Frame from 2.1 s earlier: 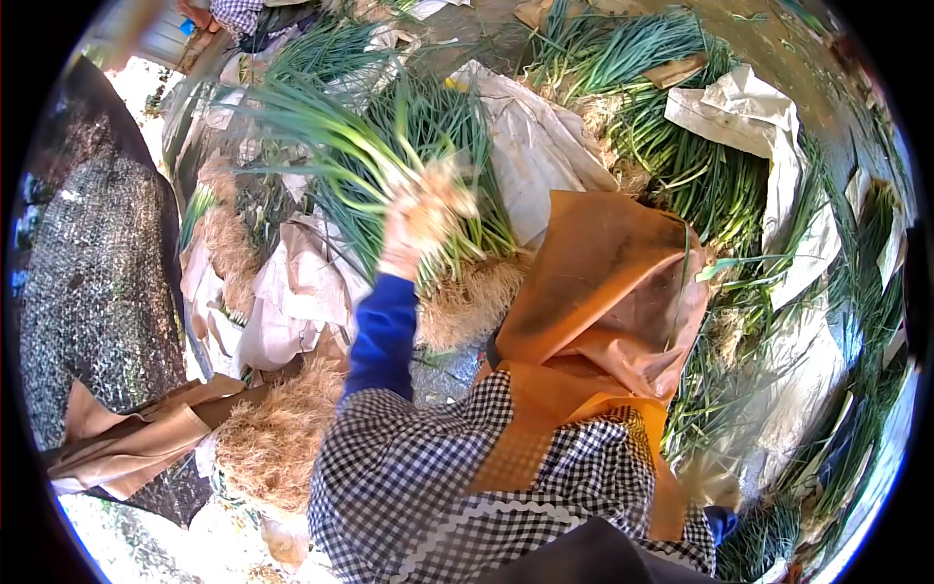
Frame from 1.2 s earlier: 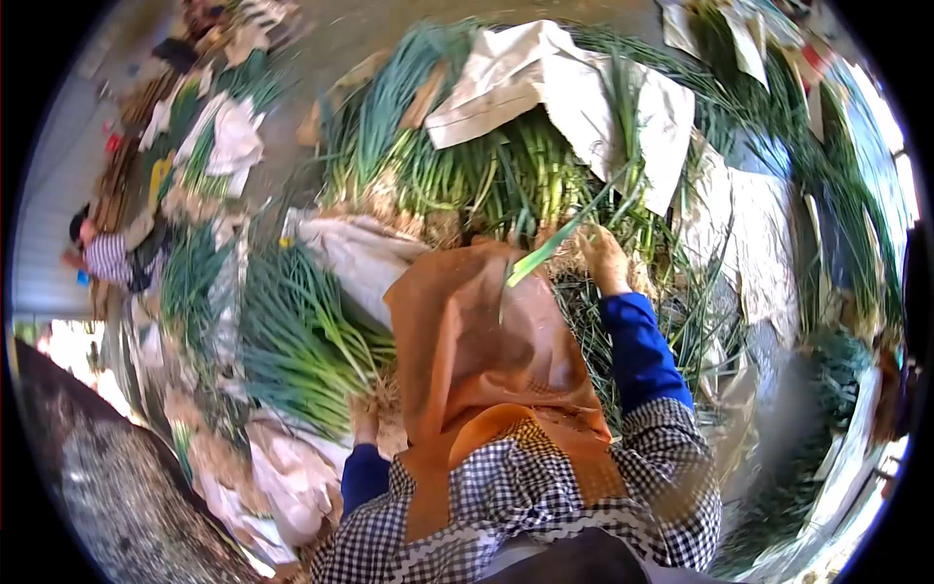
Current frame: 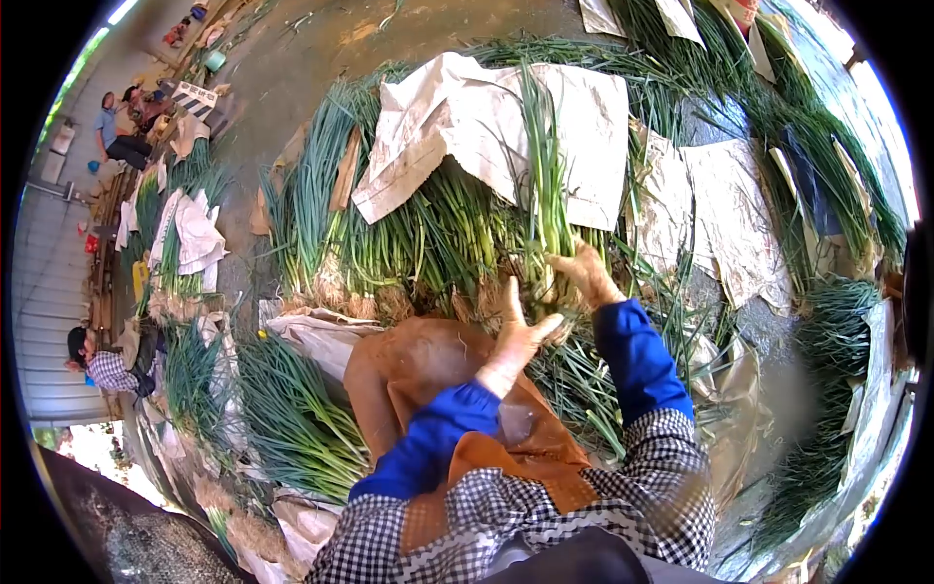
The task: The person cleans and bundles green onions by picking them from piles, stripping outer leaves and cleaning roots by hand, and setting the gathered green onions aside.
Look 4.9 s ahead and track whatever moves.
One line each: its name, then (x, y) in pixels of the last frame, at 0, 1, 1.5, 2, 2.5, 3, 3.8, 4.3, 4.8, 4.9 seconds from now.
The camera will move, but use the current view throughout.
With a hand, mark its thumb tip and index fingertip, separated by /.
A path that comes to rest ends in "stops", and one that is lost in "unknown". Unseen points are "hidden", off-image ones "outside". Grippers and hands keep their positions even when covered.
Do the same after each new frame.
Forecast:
bunch of green onions with roots: (547, 204) (526, 296) (539, 299) (523, 289) (461, 272) (520, 297) (533, 313) (485, 285) (503, 281) (483, 275)
left hand: (556, 313)/(517, 276) (553, 358)/(557, 356) (566, 388)/(570, 368) (546, 364)/(554, 361) (455, 324)/(479, 313) (560, 372)/(560, 366) (564, 388)/(566, 364) (516, 354)/(522, 329) (510, 339)/(526, 325) (497, 333)/(505, 314)
right hand: (550, 257)/(550, 245) (643, 362)/(633, 355) (543, 345)/(546, 320) (645, 366)/(654, 353) (610, 365)/(619, 364) (589, 339)/(581, 339) (587, 391)/(598, 399) (561, 326)/(574, 323) (592, 405)/(593, 396) (603, 382)/(607, 376)

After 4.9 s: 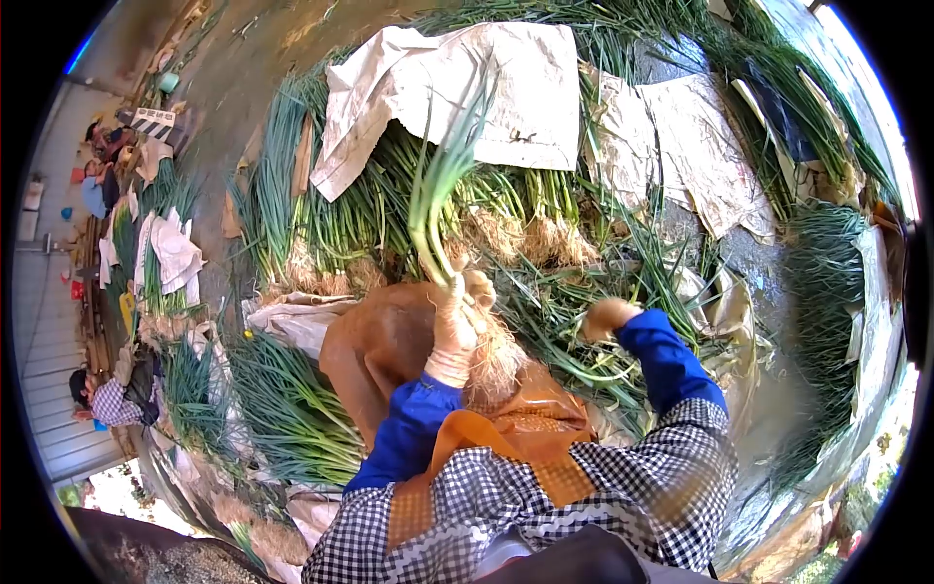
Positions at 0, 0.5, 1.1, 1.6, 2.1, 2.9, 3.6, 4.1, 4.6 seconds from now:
bunch of green onions with roots: (430, 219) (457, 219) (502, 241) (505, 246) (504, 248) (498, 246) (506, 243) (510, 244) (476, 221)
left hand: (456, 278)/(464, 260) (522, 284)/(522, 284) (529, 308)/(543, 303) (528, 318)/(535, 314) (530, 317)/(535, 317) (520, 310)/(526, 303) (522, 307)/(528, 302) (540, 309)/(550, 293) (447, 280)/(459, 272)
right hand: (586, 324)/(590, 319) (549, 238)/(548, 247) (584, 284)/(582, 277) (558, 270)/(549, 289) (539, 285)/(553, 299) (542, 287)/(550, 302) (529, 324)/(536, 326) (557, 347)/(565, 323) (575, 360)/(573, 359)

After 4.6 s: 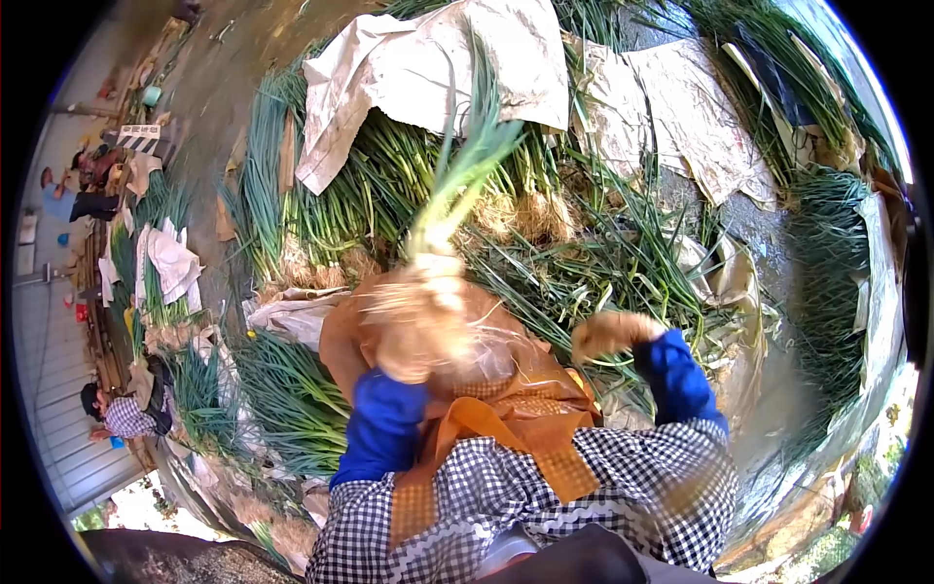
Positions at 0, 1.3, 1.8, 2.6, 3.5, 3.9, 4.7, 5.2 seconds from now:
bunch of green onions with roots: (452, 201) (457, 240) (466, 235) (461, 238) (449, 225) (466, 240) (462, 237) (456, 236)
left hand: (427, 265)/(438, 256) (547, 305)/(545, 300) (548, 310)/(543, 301) (535, 300)/(532, 295) (530, 297)/(528, 294) (532, 299)/(531, 302) (529, 301)/(529, 289) (519, 294)/(532, 285)
right hand: (573, 338)/(571, 337) (550, 238)/(549, 250) (569, 247)/(588, 251) (630, 301)/(639, 298) (539, 261)/(547, 265) (596, 292)/(602, 285) (527, 296)/(525, 285) (577, 264)/(588, 266)

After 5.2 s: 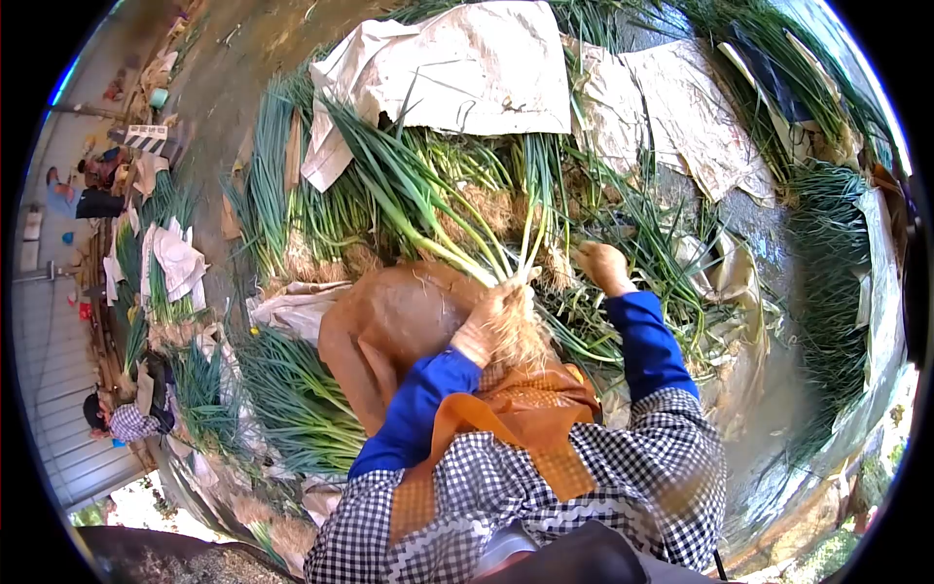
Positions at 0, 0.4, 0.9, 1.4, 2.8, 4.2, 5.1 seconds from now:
bunch of green onions with roots: (455, 226) (411, 221) (464, 235) (465, 233) (457, 240) stops
left hand: (517, 282)/(529, 274) (497, 279)/(494, 271) (539, 300)/(537, 293) (527, 290)/(533, 280) (522, 292)/(532, 291) (523, 296)/(528, 294) (515, 292)/(522, 287)
right hand: (575, 257)/(586, 260) (553, 238)/(549, 243) (539, 241)/(555, 244) (614, 305)/(616, 317) (655, 283)/(648, 296) (530, 239)/(528, 243) (548, 318)/(557, 325)

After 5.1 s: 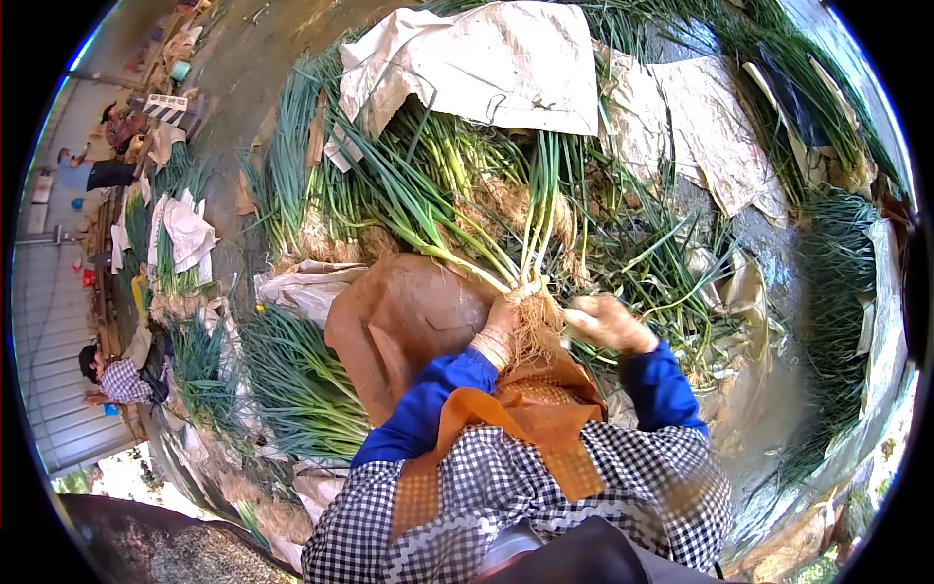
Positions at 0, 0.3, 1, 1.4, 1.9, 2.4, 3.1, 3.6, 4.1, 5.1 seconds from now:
bunch of green onions with roots: (482, 234) (479, 231) (483, 227) (488, 226) (487, 229) (490, 229) (480, 232) (490, 232) (463, 208) (502, 240)
left hand: (533, 285)/(540, 282) (544, 290)/(544, 282) (546, 289)/(545, 280) (546, 290)/(545, 286) (542, 286)/(543, 278) (542, 287)/(549, 283) (531, 295)/(541, 284) (540, 299)/(546, 289) (481, 260)/(503, 245) (566, 305)/(573, 306)
right hand: (567, 311)/(575, 320) (545, 256)/(547, 242) (552, 249)/(560, 243) (546, 253)/(552, 252) (560, 280)/(565, 262) (591, 308)/(596, 314) (587, 249)/(581, 255) (546, 278)/(552, 256) (588, 257)/(599, 259) (637, 301)/(630, 304)

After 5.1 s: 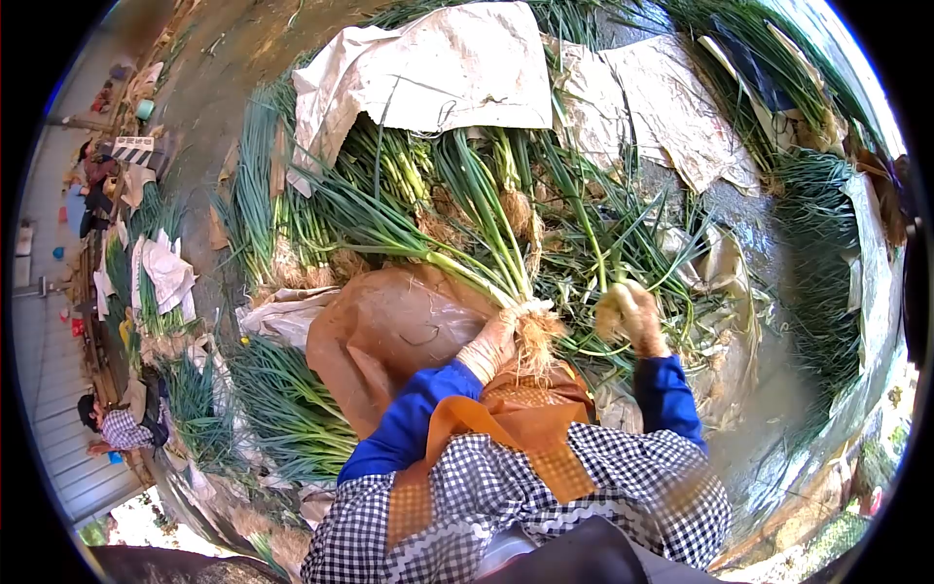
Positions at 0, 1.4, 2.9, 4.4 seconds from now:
bunch of green onions with roots: (464, 248) (473, 253) (466, 245) (310, 227)
left hand: (536, 305)/(544, 305) (535, 318)/(540, 294) (535, 314)/(539, 305) (401, 273)/(408, 241)
right hand: (608, 292)/(601, 296) (544, 365)/(540, 362) (528, 277)/(530, 283) (543, 242)/(554, 239)

